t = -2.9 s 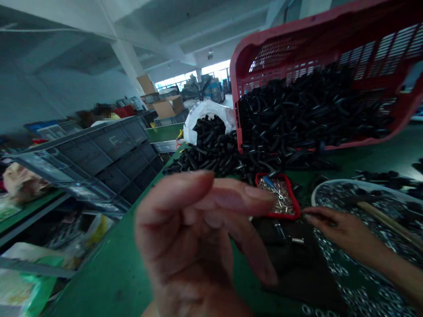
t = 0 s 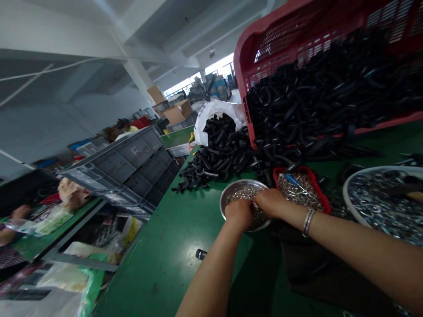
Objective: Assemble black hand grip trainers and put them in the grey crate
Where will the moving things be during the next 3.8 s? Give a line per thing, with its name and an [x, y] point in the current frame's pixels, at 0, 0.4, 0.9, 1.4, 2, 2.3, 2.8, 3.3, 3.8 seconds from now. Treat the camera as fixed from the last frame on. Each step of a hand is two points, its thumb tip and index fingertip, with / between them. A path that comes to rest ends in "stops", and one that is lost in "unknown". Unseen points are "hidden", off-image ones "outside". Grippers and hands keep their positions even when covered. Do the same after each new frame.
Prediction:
black hand grip trainer: [305, 249] [305, 249] [305, 249] [322, 250] [321, 251] [321, 250] [320, 247] [314, 258] [312, 249]
left hand: [250, 208]/[250, 207] [249, 205]/[249, 205] [252, 202]/[252, 203] [306, 231]/[305, 230] [305, 231]/[303, 230] [306, 231]/[303, 230] [306, 231]/[304, 230] [318, 232]/[314, 239] [261, 206]/[261, 206]
right hand: [259, 202]/[257, 205] [263, 202]/[263, 204] [347, 239]/[338, 238] [350, 240]/[337, 237] [349, 240]/[341, 238] [349, 240]/[340, 236] [352, 242]/[339, 240] [316, 231]/[311, 233] [327, 245]/[321, 242]

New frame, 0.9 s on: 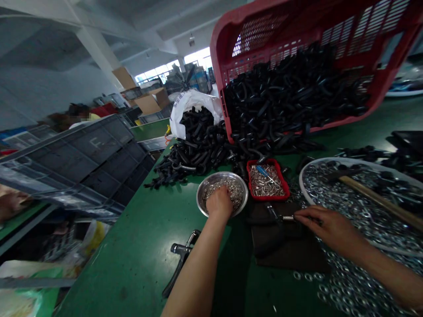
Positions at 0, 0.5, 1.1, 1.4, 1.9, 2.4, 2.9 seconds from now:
left hand: [229, 192]/[228, 193] [273, 214]/[272, 213] [272, 214]/[271, 213] [272, 214]/[270, 213] [272, 213]/[271, 213] [280, 213]/[277, 219] [236, 196]/[236, 196]
right hand: [301, 217]/[295, 216] [303, 217]/[295, 216] [303, 217]/[298, 216] [303, 217]/[297, 215] [305, 219]/[296, 218] [278, 212]/[275, 214] [287, 223]/[283, 221]

